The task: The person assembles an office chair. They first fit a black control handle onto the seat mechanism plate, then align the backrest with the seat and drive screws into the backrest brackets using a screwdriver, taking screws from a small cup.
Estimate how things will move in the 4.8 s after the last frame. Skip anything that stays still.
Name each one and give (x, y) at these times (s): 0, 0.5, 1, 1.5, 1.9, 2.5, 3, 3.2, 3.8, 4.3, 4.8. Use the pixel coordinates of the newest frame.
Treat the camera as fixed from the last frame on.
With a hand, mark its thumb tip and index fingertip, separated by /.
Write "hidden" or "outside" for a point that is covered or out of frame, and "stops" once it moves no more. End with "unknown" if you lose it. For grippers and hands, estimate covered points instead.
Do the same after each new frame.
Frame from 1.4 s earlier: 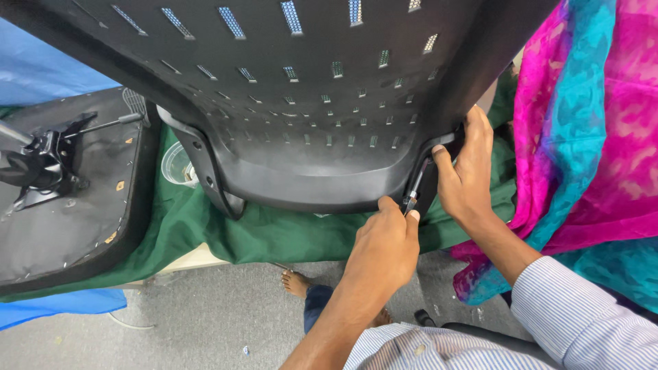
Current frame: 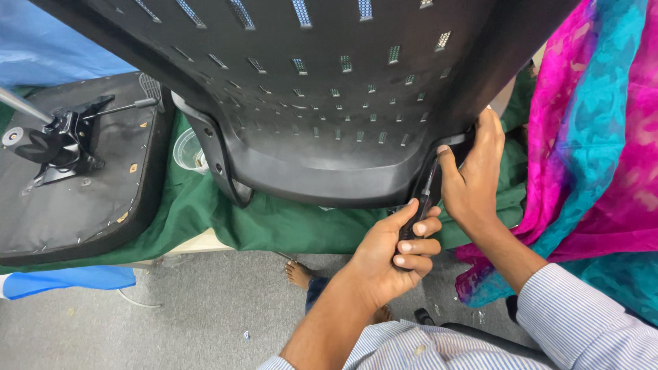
black-handled screwdriver: (417, 214) (414, 195) (415, 214) (422, 198) (419, 213) (425, 210) (428, 221) (428, 223) (430, 221) (433, 209) (432, 225)
left hand: (415, 198)/(434, 211) (415, 201)/(390, 207) (414, 194)/(422, 210) (427, 204)/(404, 214) (420, 193)/(436, 210) (438, 219)/(423, 230) (430, 198)/(439, 218) (429, 209)/(441, 228) (436, 202)/(443, 212) (439, 205)/(444, 227) (441, 205)/(443, 218)

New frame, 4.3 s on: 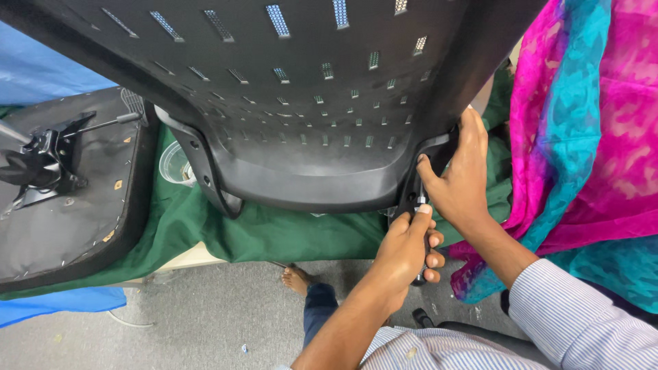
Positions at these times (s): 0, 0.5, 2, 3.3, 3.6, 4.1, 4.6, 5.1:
black-handled screwdriver: (422, 211) (421, 227) (414, 212) (410, 209) (407, 221) (404, 206) (403, 217) (397, 205)
left hand: (427, 207)/(433, 228) (429, 207)/(431, 219) (418, 209)/(421, 226) (410, 208)/(425, 223) (401, 205)/(431, 212) (412, 207)/(409, 221) (399, 201)/(416, 213) (400, 218)/(384, 221)
right hand: (424, 159)/(467, 107) (425, 158)/(465, 107) (441, 161)/(466, 107) (440, 162)/(462, 105) (435, 161)/(462, 106) stops

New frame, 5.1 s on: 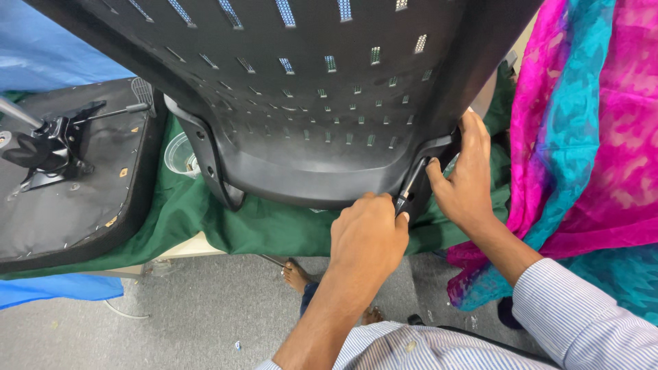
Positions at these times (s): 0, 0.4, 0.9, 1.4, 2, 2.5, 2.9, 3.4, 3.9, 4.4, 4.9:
black-handled screwdriver: (401, 203) (401, 215) (403, 208) (412, 216) (413, 210) (413, 215) (413, 220) (408, 214) (408, 221) (420, 220) (425, 215)
left hand: (403, 217)/(387, 219) (405, 199)/(418, 218) (411, 211)/(398, 218) (410, 197)/(425, 208) (427, 215)/(423, 225) (421, 214)/(416, 221) (411, 208)/(431, 221) (420, 214)/(412, 209) (412, 213)/(394, 207) (416, 208)/(430, 218) (423, 201)/(438, 210)
right hand: (435, 163)/(468, 108) (436, 161)/(469, 109) (435, 160)/(468, 107) (434, 161)/(467, 107) (436, 162)/(468, 108) (438, 163)/(467, 108) (434, 161)/(466, 106) (433, 163)/(467, 110) (435, 163)/(471, 111) (431, 160)/(462, 108) (452, 188)/(446, 181)

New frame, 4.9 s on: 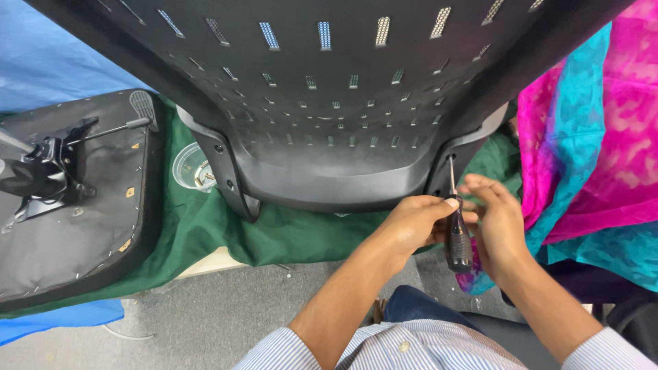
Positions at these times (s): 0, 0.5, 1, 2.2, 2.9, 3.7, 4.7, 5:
black-handled screwdriver: (455, 216) (459, 220) (470, 219) (458, 203) (468, 194) (455, 205) (437, 192) (428, 197)
left hand: (453, 203)/(467, 210) (460, 207)/(468, 210) (470, 203)/(470, 201) (500, 275)/(452, 182) (512, 246)/(447, 234) (481, 228)/(464, 241) (449, 211)/(429, 210) (410, 198)/(432, 205)
right hand: (478, 187)/(469, 179) (475, 218)/(443, 224) (479, 208)/(459, 217) (466, 195)/(447, 207) (473, 179)/(449, 179) (458, 182)/(442, 205) (452, 137)/(456, 84) (455, 137)/(464, 76)

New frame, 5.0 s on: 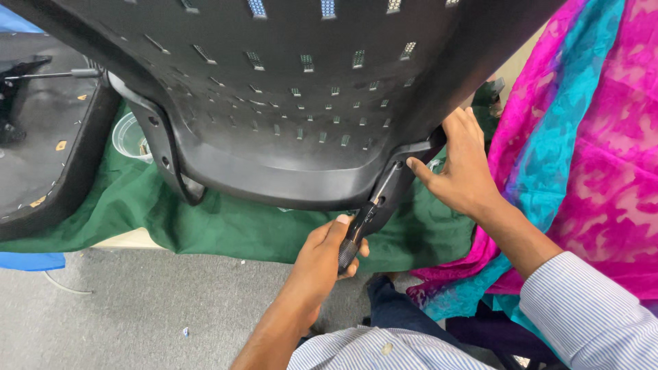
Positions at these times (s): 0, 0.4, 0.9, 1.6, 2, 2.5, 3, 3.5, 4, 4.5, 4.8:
black-handled screwdriver: (365, 219) (360, 213) (368, 217) (394, 232) (391, 233) (390, 229) (391, 232) (396, 235) (386, 231) (398, 234) (390, 231)
left hand: (344, 215)/(368, 227) (363, 224)/(351, 220) (359, 212)/(371, 231) (397, 233)/(397, 241) (384, 227)/(404, 236) (398, 223)/(407, 236) (404, 230)/(403, 236) (391, 227)/(405, 232) (394, 218)/(396, 237) (395, 227)/(412, 239) (385, 217)/(399, 233)
right hand: (412, 163)/(431, 103) (405, 168)/(436, 115) (402, 169)/(444, 123) (403, 167)/(441, 121) (410, 165)/(442, 121) (414, 172)/(443, 121) (417, 174)/(445, 121) stops

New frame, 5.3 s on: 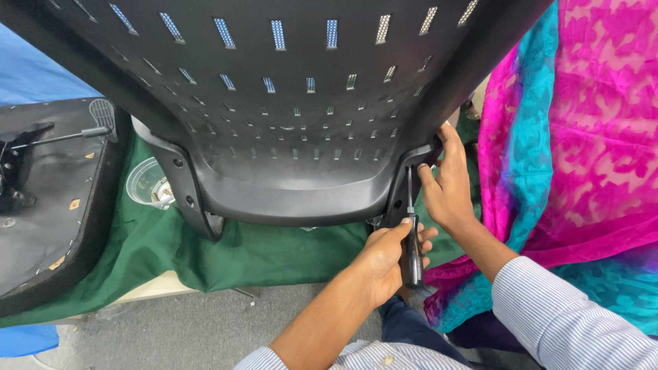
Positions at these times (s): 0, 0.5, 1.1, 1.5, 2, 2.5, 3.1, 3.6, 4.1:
left hand: (407, 219)/(422, 229) (419, 217)/(419, 228) (405, 208)/(428, 221) (406, 216)/(419, 224) (409, 210)/(417, 225) (410, 206)/(410, 223) (399, 204)/(417, 218) (404, 209)/(416, 223) (415, 220)/(407, 228)

